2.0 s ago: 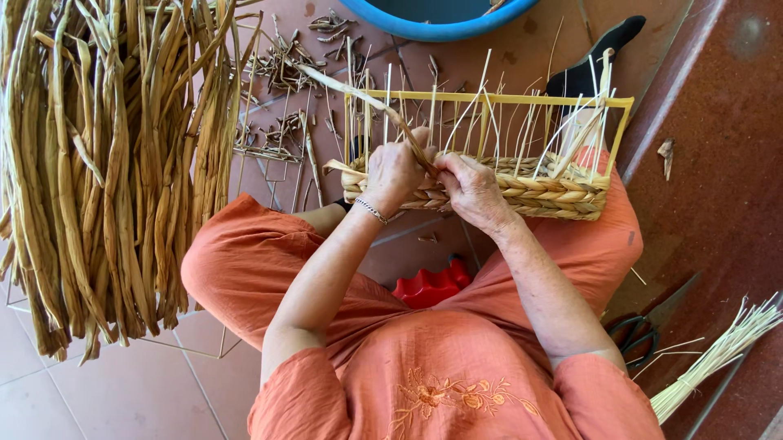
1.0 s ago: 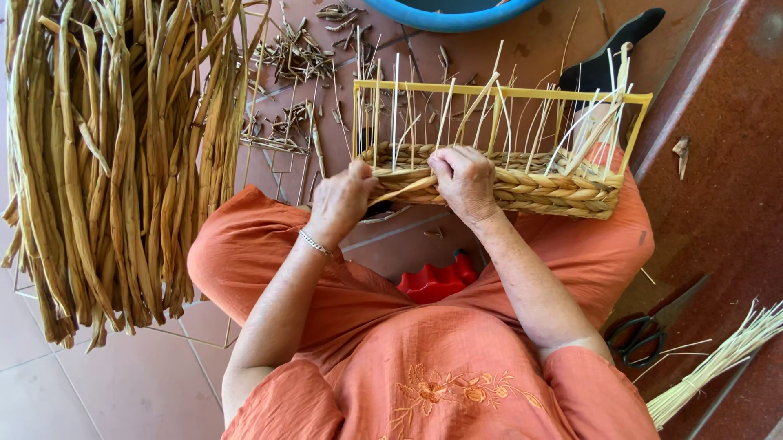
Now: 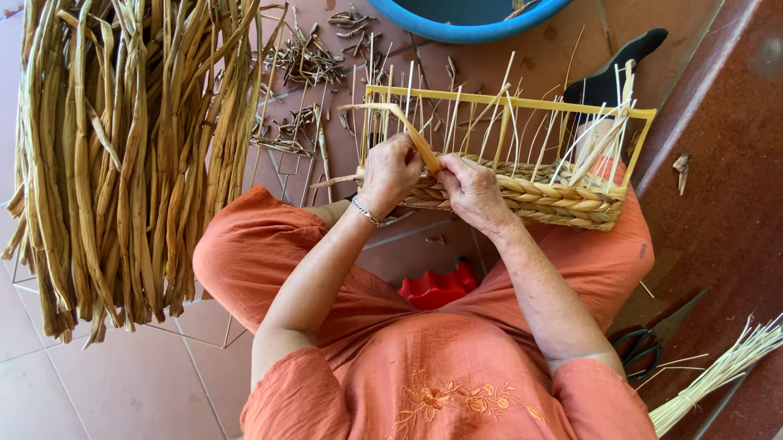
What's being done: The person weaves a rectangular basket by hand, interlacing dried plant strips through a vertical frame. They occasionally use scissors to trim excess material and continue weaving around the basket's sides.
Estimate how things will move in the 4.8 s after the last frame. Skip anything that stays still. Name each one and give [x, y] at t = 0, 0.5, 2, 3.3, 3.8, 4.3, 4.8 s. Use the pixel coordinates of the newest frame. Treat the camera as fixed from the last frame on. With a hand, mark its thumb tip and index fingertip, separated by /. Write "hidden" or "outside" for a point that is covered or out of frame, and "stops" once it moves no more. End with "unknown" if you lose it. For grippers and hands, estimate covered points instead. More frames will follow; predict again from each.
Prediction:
rectangular woven basket with yellow wire frame: [504, 165] [507, 164] [509, 161] [495, 154] [502, 154] [496, 155] [492, 151]
left hand: [420, 149]/[415, 148] [400, 184]/[397, 152] [421, 156]/[410, 148] [362, 156]/[355, 155] [363, 180]/[353, 183] [374, 187]/[362, 193] [381, 189]/[371, 191]
right hand: [440, 172]/[436, 165] [424, 171]/[422, 170] [424, 167]/[423, 161] [602, 176]/[634, 158] [603, 164]/[635, 142] [600, 147]/[631, 125] [404, 173]/[408, 165]

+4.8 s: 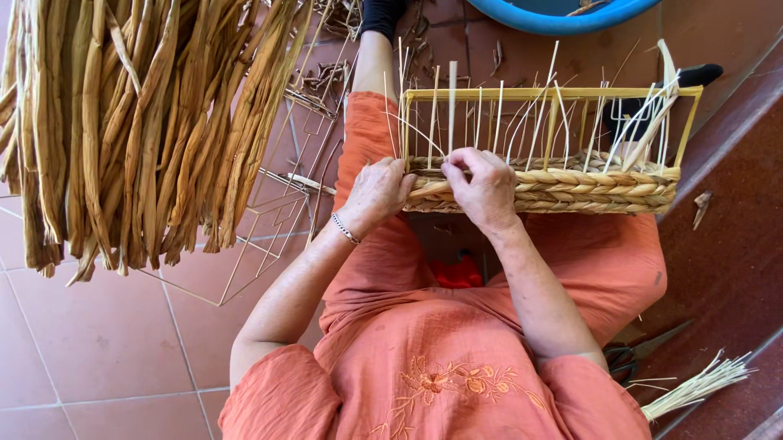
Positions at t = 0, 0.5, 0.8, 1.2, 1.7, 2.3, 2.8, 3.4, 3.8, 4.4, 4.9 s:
rectangular woven basket with yellow wire frame: [544, 159] [540, 159] [522, 158] [527, 158] [524, 155] [515, 133] [530, 141] [540, 149] [545, 149] stops
dried plant strip: hidden hidden hidden hidden [247, 141] [346, 143] [274, 169] [292, 190] [293, 183] [288, 194] [303, 224]
left hand: [415, 176]/[402, 177] [412, 203]/[410, 207] [395, 203]/[393, 204] [315, 193]/[310, 175] [222, 171]/[224, 176] [348, 168]/[347, 165] [410, 192]/[405, 186] [445, 184]/[439, 176] [445, 191]/[441, 178] [369, 156]/[381, 147] [409, 141]/[418, 143]
right hand: [446, 164]/[451, 157] [454, 164]/[458, 161] [454, 162]/[460, 158] [458, 163]/[462, 152] [472, 161]/[477, 149] [398, 222]/[396, 214] [441, 188]/[445, 169] [458, 189]/[463, 185] [458, 164]/[463, 157] [444, 179]/[440, 167] [448, 167]/[445, 159]

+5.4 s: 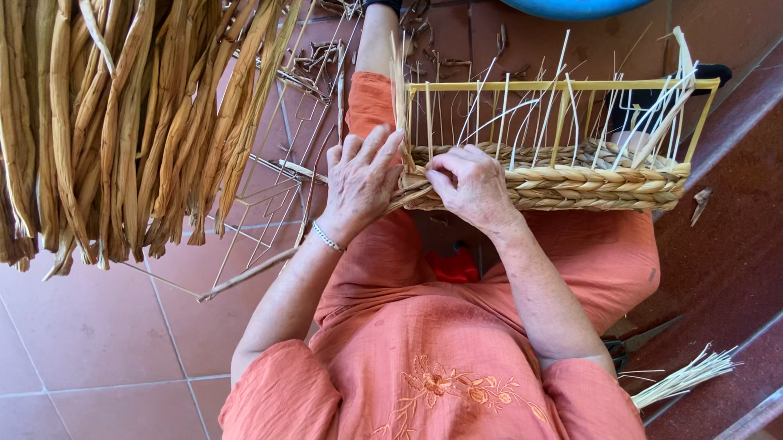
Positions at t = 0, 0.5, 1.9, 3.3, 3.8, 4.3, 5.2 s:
rectangular woven basket with yellow wire frame: [551, 153] [551, 154] [542, 154] [542, 146] [541, 143] [548, 155] [516, 181]
dried plant strip: [294, 252] [378, 221] [446, 61] [316, 159] [302, 152] [365, 138] [446, 187]
left hand: [400, 172]/[398, 135] [391, 190]/[378, 183] [404, 137]/[410, 122] [394, 199]/[375, 186] [381, 142]/[366, 137] [379, 215]/[379, 198] [423, 232]/[402, 193]
right hand: [435, 173]/[435, 172] [433, 159]/[438, 162] [417, 172]/[412, 164] [403, 154]/[411, 141] [399, 158]/[406, 143] [454, 148]/[458, 131] [605, 237]/[626, 213]

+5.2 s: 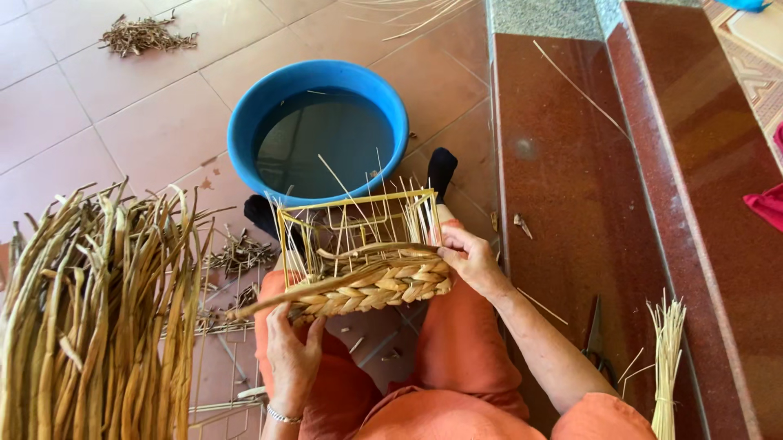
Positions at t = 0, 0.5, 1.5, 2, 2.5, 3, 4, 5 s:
rectangular woven basket with yellow wire frame: [363, 257] [363, 244] [358, 244] [358, 246] [348, 252] [350, 258] [355, 243] [359, 238]
dried plant strip: [324, 286] [325, 288] [342, 333] [403, 363] [398, 343] [384, 370] hidden hidden
left hand: [321, 319]/[285, 299] [314, 304]/[294, 281] [415, 235]/[409, 230] [392, 274]/[394, 248] [363, 303]/[379, 283] [406, 321]/[414, 294] [396, 280]/[403, 274] [390, 297]/[367, 264]
right hand: [439, 252]/[436, 233] [431, 247]/[425, 230] [432, 245]/[428, 239] [420, 256]/[417, 252] [417, 245]/[421, 248] [405, 255]/[403, 240] [405, 250]/[403, 245] [391, 237]/[389, 228]

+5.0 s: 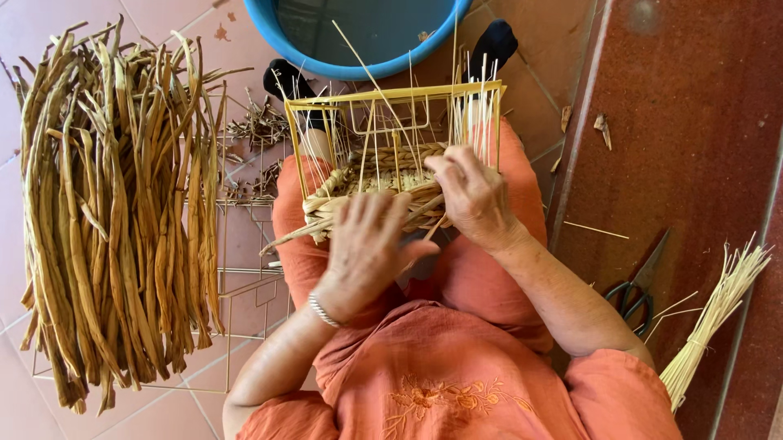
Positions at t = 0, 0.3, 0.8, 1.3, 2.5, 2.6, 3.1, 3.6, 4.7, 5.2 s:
rectangular woven basket with yellow wire frame: [394, 165] [387, 168] [389, 170] [396, 168] [393, 172] [393, 171] [399, 173] [398, 188] [410, 189] [410, 189]
dried plant strip: hidden hidden hidden hidden [210, 232] [216, 238] [172, 241] [202, 290] [322, 252] [399, 262]
left hand: [425, 241]/[401, 201] [390, 211]/[401, 192] [415, 172]/[412, 170] [420, 216]/[418, 185] [212, 262]/[211, 264] [227, 277]/[217, 281] [202, 264]/[203, 260] [304, 231]/[303, 220] [480, 212]/[479, 192] [573, 195]/[577, 195]
right hand: [433, 165]/[432, 155] [440, 205]/[428, 183] [440, 193]/[439, 182] [434, 192]/[426, 181] [446, 180]/[454, 178] [445, 177]/[453, 178] [444, 169]/[453, 169] [459, 178]/[463, 165] [489, 200]/[494, 179] [604, 208]/[620, 181]

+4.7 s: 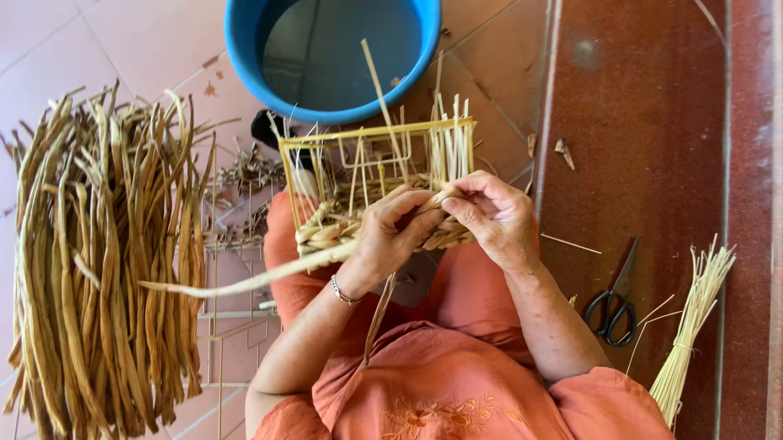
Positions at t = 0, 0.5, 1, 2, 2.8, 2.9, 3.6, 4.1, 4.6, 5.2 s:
rectangular woven basket with yellow wire frame: [379, 186] [379, 186] [379, 186] [379, 186] [379, 186] [379, 186] [379, 186] [379, 186] [379, 186] [359, 178]
black-handled scissors: [617, 297] [617, 297] [617, 297] [593, 266] [571, 240] [568, 242] [567, 250] [597, 245] [609, 263] [544, 248]
dried plant strip: [300, 264] [371, 267] [398, 262] [378, 286] [376, 287] [376, 287] [378, 286] [337, 291] [249, 280] [290, 250]
left hand: [439, 215]/[437, 197] [524, 194]/[529, 194] [548, 217]/[549, 218] [515, 184]/[518, 182] [510, 185]/[516, 190] [512, 184]/[519, 191] [521, 198]/[523, 200] [446, 187]/[445, 186] [331, 220]/[325, 213] [376, 201]/[368, 196]
right hand: [449, 205]/[451, 186] [550, 201]/[559, 177] [578, 222]/[577, 210] [570, 281]/[594, 254] [527, 280]/[563, 218] [527, 278]/[560, 220] [535, 277]/[557, 227] [571, 250]/[596, 237] [592, 266]/[605, 262] [399, 206]/[400, 199]

